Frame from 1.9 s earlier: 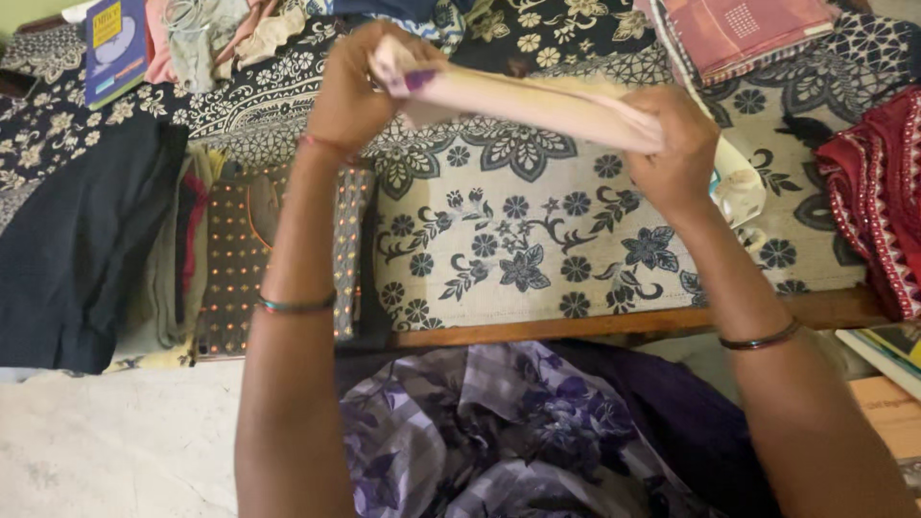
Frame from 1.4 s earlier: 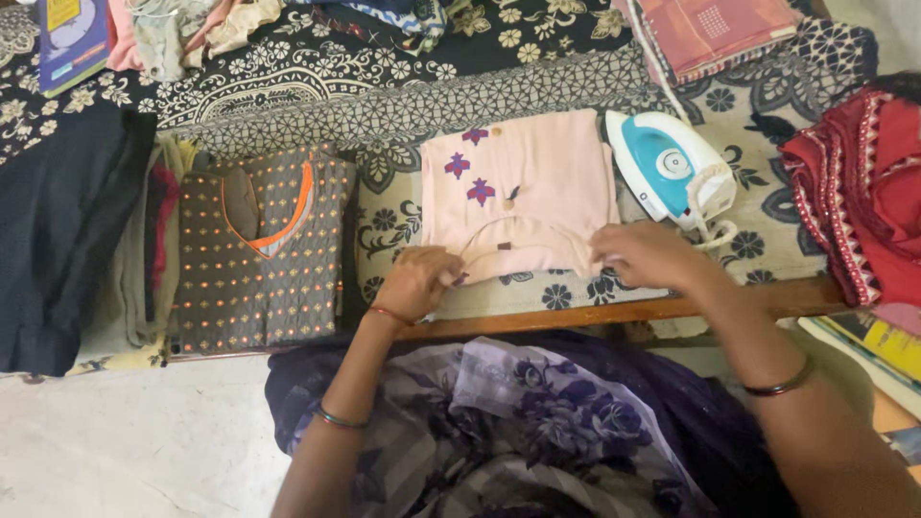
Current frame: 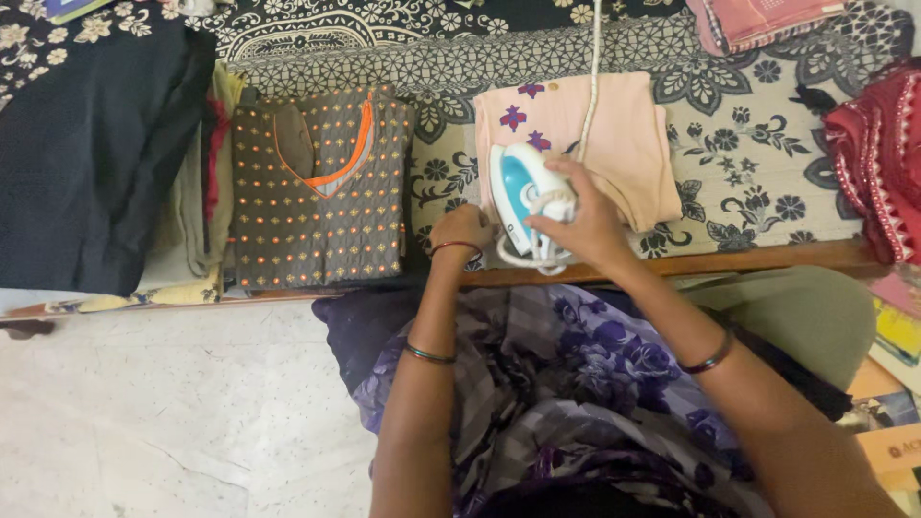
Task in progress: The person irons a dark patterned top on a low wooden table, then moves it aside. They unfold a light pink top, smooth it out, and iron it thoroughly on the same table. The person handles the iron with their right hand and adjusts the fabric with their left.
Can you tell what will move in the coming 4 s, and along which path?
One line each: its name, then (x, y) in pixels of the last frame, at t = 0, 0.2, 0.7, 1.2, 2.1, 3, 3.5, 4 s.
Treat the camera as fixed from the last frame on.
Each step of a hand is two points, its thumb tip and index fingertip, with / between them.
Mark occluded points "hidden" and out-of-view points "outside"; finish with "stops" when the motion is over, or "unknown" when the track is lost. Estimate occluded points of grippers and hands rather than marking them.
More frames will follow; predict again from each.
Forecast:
light pink top with purple flowers: (578, 147) (576, 144) (578, 143) (578, 143) (578, 139) (572, 137) (579, 133) (545, 150)
white and teal corded iron: (530, 199) (524, 201) (531, 191) (530, 186) (524, 163) (545, 176) (554, 176) (582, 151)
left hand: (496, 230)/(483, 227) (499, 236)/(487, 231) (512, 258)/(499, 252) (622, 340)/(645, 337) (503, 237)/(496, 228) (515, 238)/(493, 233) stops
right hand: (530, 224)/(552, 165) (518, 234)/(532, 172) (518, 210)/(515, 173) (533, 215)/(529, 180) (521, 184)/(519, 155) (547, 195)/(544, 167) (552, 192)/(549, 164) (577, 168)/(578, 139)

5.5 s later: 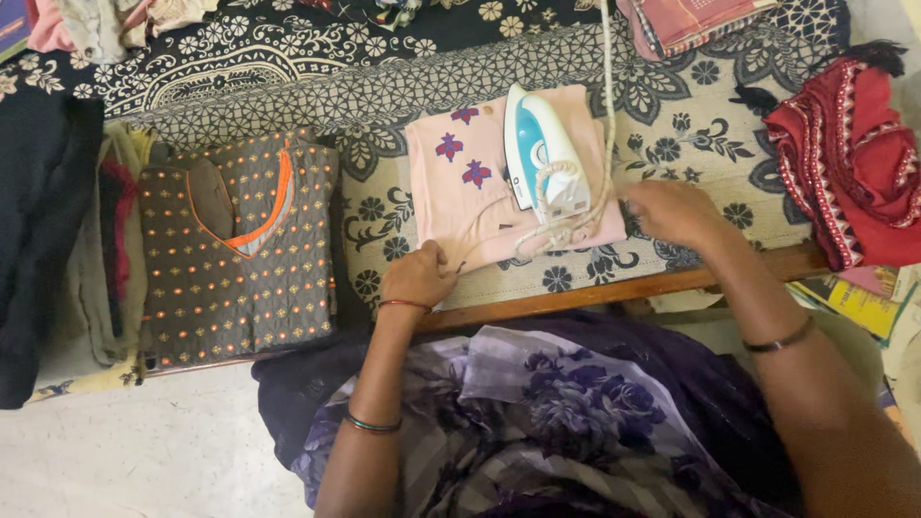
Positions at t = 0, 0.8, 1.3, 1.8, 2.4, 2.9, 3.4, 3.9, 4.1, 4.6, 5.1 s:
white and teal corded iron: (543, 155) (543, 155) (538, 156) (562, 174) (593, 162) (604, 167) (616, 171) (570, 156) (562, 179) (559, 176) (554, 166)
right hand: (644, 216)/(616, 192) (694, 221)/(682, 223) (546, 221)/(572, 142) (569, 222)/(574, 173) (606, 214)/(614, 165) (612, 219)/(622, 167) (623, 221)/(638, 176) (578, 210)/(589, 163) (576, 230)/(583, 187) (565, 233)/(567, 177) (566, 170)/(553, 126)

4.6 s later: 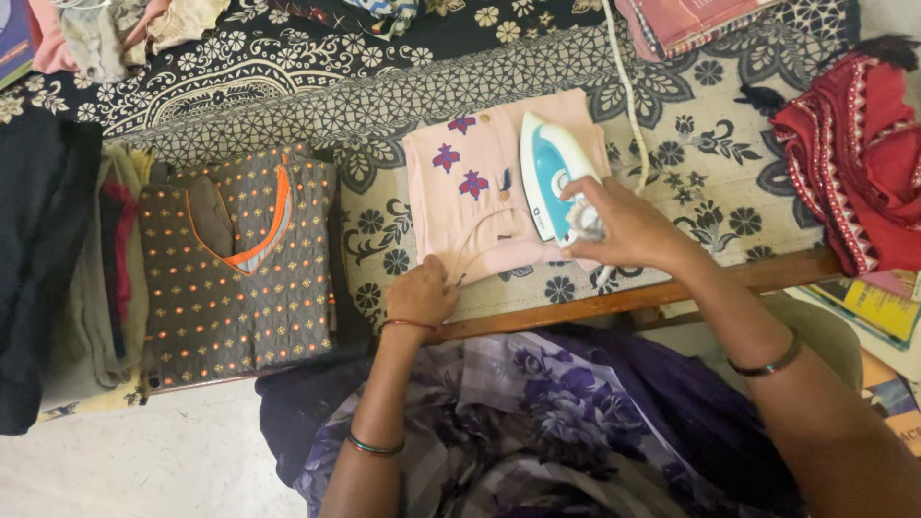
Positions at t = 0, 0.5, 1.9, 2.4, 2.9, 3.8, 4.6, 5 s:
white and teal corded iron: (561, 180) (556, 171) (593, 157) (607, 170) (567, 226) (498, 238) (479, 210) (463, 190)
right hand: (567, 241)/(568, 183) (566, 177)/(551, 132) (608, 156)/(597, 106) (630, 173)/(624, 117) (611, 233)/(573, 201) (523, 234)/(483, 203) (495, 238)/(473, 190) (471, 212)/(455, 173)

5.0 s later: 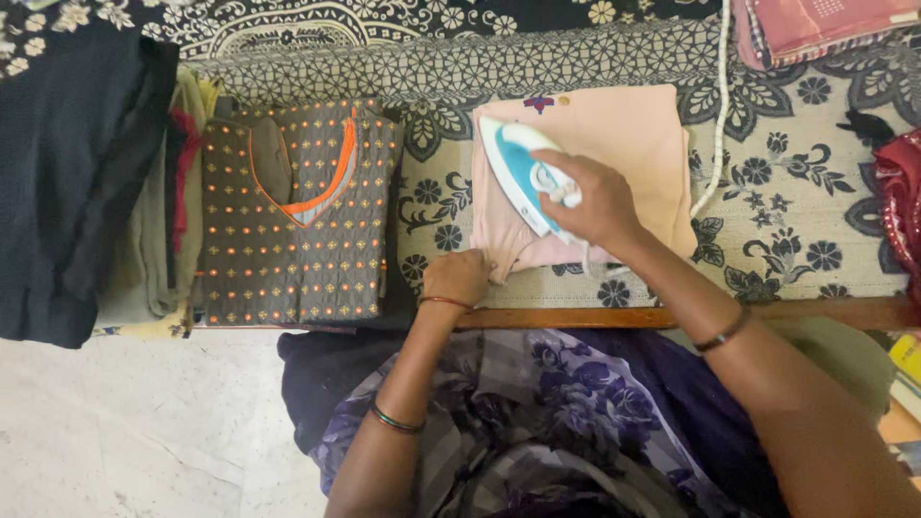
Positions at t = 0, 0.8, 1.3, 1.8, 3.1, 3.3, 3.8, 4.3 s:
light pink top with purple flowers: (581, 173) (576, 179) (578, 179) (577, 180) (582, 180) (595, 187) (588, 186) (596, 188)
white and teal corded iron: (532, 176) (529, 218) (578, 225) (614, 235) (682, 238) (799, 191) (785, 191) outside
left hand: (492, 262)/(478, 267) (493, 274)/(476, 273) (489, 268)/(476, 275) (489, 273)/(474, 277) (531, 260)/(529, 247) (532, 258)/(527, 251) (525, 260)/(517, 250) (489, 253)/(481, 247)
right hand: (544, 202)/(536, 158) (542, 254)/(532, 210) (586, 263)/(583, 224) (623, 262)/(619, 223) (730, 259)/(744, 206) (844, 227)/(883, 179) (873, 241)/(880, 194) outside

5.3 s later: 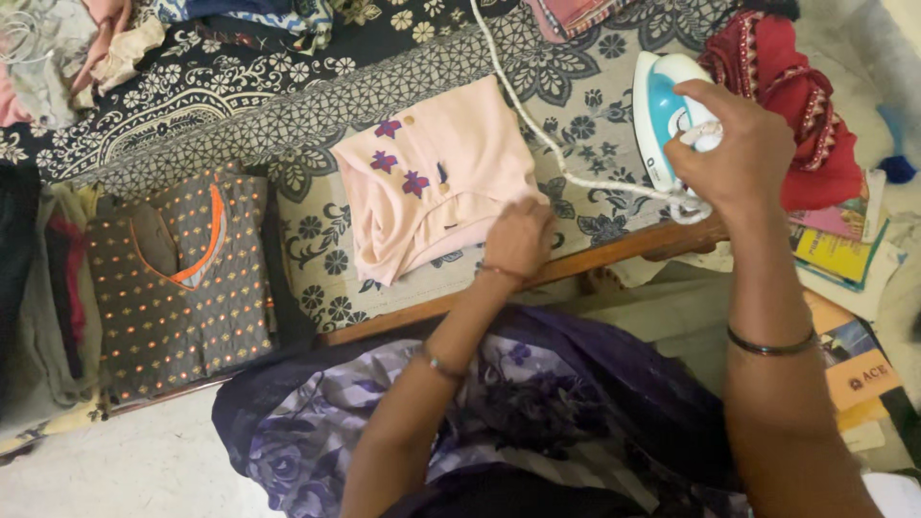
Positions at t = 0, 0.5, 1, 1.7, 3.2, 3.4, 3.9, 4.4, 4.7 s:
light pink top with purple flowers: (440, 178) (444, 174) (459, 176) (446, 176) (430, 187) stops
white and teal corded iron: (676, 127) (663, 122) (661, 126) (654, 119) (520, 174) (500, 193) (451, 199) (437, 189) (435, 174)
left hand: (555, 234)/(554, 220) (550, 226)/(546, 208) (378, 157)/(370, 173) (370, 226)/(336, 199) (404, 276)/(394, 239) (421, 276)/(394, 234) (430, 266)/(399, 229) (435, 274)/(399, 234) (484, 266)/(464, 232)
right hand: (685, 139)/(684, 98) (670, 135)/(670, 92) (668, 137)/(671, 97) (665, 133)/(665, 95) (548, 192)/(522, 167) (515, 200)/(496, 170) (465, 216)/(449, 182) (451, 208)/(433, 175) (449, 189)/(435, 155)

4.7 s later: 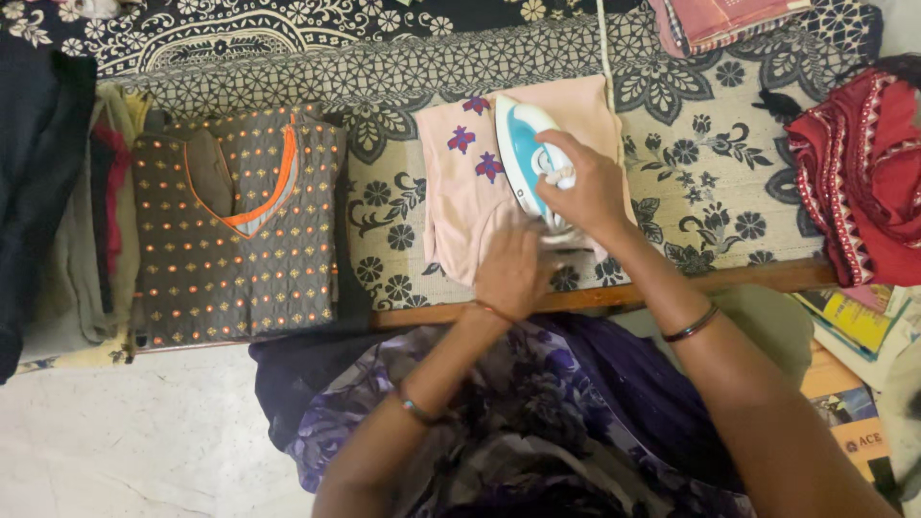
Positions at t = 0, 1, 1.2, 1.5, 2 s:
white and teal corded iron: (534, 158) (603, 186) (595, 146) (563, 154) (456, 176)
left hand: (552, 264)/(539, 225) (474, 263)/(458, 215) (463, 280)/(450, 231) (454, 263)/(450, 236) (457, 263)/(449, 238)
right hand: (544, 178)/(541, 139) (618, 204)/(618, 165) (608, 164)/(612, 124) (581, 183)/(576, 147) (473, 190)/(460, 157)

